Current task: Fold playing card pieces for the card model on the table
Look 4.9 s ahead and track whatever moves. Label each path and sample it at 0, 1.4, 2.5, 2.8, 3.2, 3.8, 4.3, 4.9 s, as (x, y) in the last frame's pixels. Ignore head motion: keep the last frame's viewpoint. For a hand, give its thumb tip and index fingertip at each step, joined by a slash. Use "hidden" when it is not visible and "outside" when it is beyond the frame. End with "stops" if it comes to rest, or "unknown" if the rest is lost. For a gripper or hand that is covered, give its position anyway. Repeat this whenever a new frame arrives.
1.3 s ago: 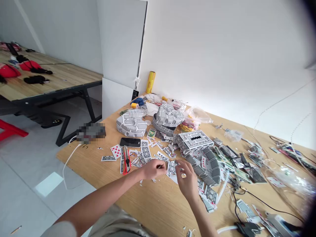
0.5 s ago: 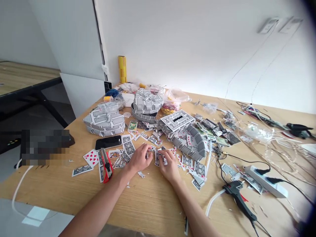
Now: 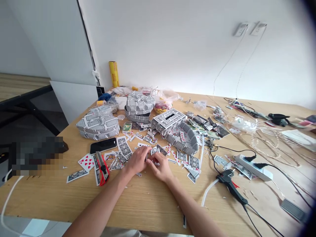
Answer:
small black-patterned playing card piece: (154, 151) (152, 153) (153, 152) (152, 152) (147, 155) (147, 151) stops
left hand: (146, 159)/(153, 151) (151, 158)/(153, 147) (158, 163)/(153, 155) (155, 162)/(153, 146) (155, 161)/(154, 148) (155, 159)/(152, 145) stops
right hand: (147, 160)/(151, 163) (154, 151)/(158, 159) (153, 153)/(155, 152) (155, 151)/(156, 152) (151, 153)/(152, 155) stops

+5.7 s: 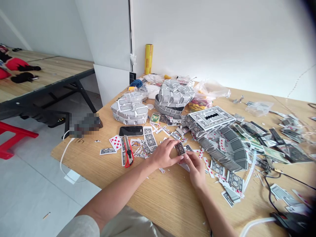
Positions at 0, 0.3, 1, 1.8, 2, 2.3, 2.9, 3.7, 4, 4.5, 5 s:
small black-patterned playing card piece: (180, 149) (187, 149) (202, 151) (198, 150) (192, 150) (189, 151) (196, 152) (194, 160) stops
black-patterned playing card piece: hidden hidden hidden (187, 153) (185, 154) (185, 155) (189, 155) (182, 159) stops
playing card with black patterned back: (150, 140) (150, 140) (150, 140) (150, 140) (150, 140) (150, 140) (150, 140) (157, 137) (159, 137) (161, 137) (165, 137)
left hand: (183, 158)/(182, 142) (183, 157)/(182, 143) (183, 158)/(184, 145) (176, 152)/(181, 140) (170, 152)/(178, 142) (169, 153)/(177, 146) (177, 154)/(181, 142) (160, 140)/(154, 132) (165, 143)/(163, 136) (163, 142)/(161, 134) (169, 139)/(166, 134)
right hand: (184, 155)/(182, 155) (185, 154)/(183, 155) (186, 154)/(184, 153) (197, 151)/(196, 148) (186, 156)/(185, 147) (183, 156)/(183, 148) (188, 153)/(185, 148) (185, 154)/(182, 151) (186, 153)/(182, 151) (186, 154)/(183, 152) (187, 154)/(185, 151)

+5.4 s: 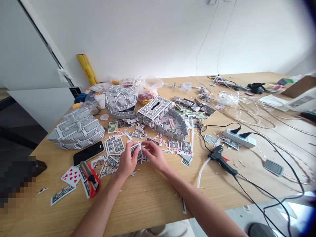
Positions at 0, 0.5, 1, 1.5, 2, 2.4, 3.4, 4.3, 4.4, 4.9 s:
playing card with black patterned back: (136, 152) (137, 153) (136, 150) (135, 149) (138, 148) (142, 149) stops
left hand: (137, 148)/(136, 144) (140, 151)/(138, 146) (138, 147)/(135, 141) (137, 146)/(132, 143) (140, 149)/(135, 141) (141, 149)/(138, 147) (140, 147)/(137, 152) stops

